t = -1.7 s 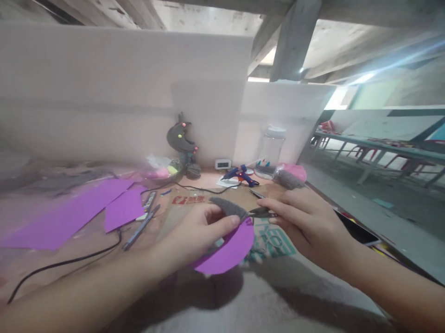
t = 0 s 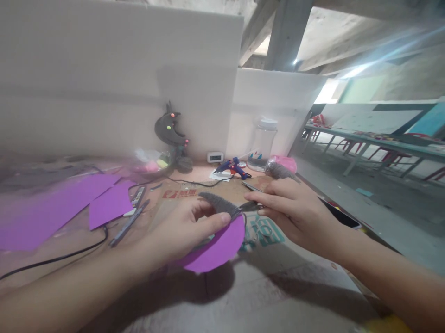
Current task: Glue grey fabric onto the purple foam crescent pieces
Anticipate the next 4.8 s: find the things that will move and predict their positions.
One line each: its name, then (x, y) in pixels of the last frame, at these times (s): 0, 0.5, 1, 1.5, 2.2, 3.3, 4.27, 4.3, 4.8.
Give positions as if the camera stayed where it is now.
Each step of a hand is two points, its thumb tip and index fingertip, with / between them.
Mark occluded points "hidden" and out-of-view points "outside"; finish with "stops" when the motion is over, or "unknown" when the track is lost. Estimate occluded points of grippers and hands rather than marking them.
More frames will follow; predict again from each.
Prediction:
small dark metal snips: (250, 206) (250, 206) (256, 203) (244, 239) (254, 234) (246, 230) (249, 226) (249, 226) (249, 242)
left hand: (231, 217)/(238, 214) (232, 217)/(238, 215) (234, 215)/(238, 215) (230, 227)/(231, 237) (231, 227)/(230, 234) (230, 233)/(232, 236) (231, 225)/(230, 227) (231, 224)/(231, 225) (232, 229)/(227, 235)
right hand: (265, 206)/(248, 200) (264, 205)/(247, 203) (265, 205)/(251, 193) (236, 225)/(231, 226) (256, 229)/(250, 225) (249, 232)/(241, 225) (251, 227)/(244, 219) (251, 228)/(244, 219) (239, 225)/(236, 226)

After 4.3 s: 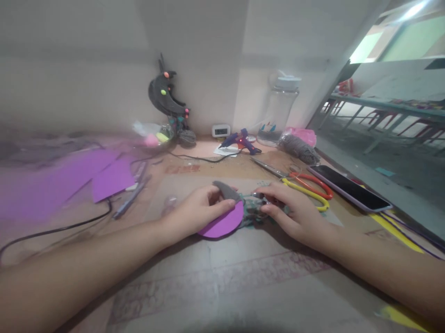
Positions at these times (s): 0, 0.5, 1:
small dark metal snips: (258, 203) (257, 220) hidden
left hand: (237, 202)/(237, 202) (239, 207)/(233, 212) (240, 207)/(234, 213)
right hand: (261, 205)/(252, 196) (247, 203)/(243, 203) (254, 195)/(255, 206)

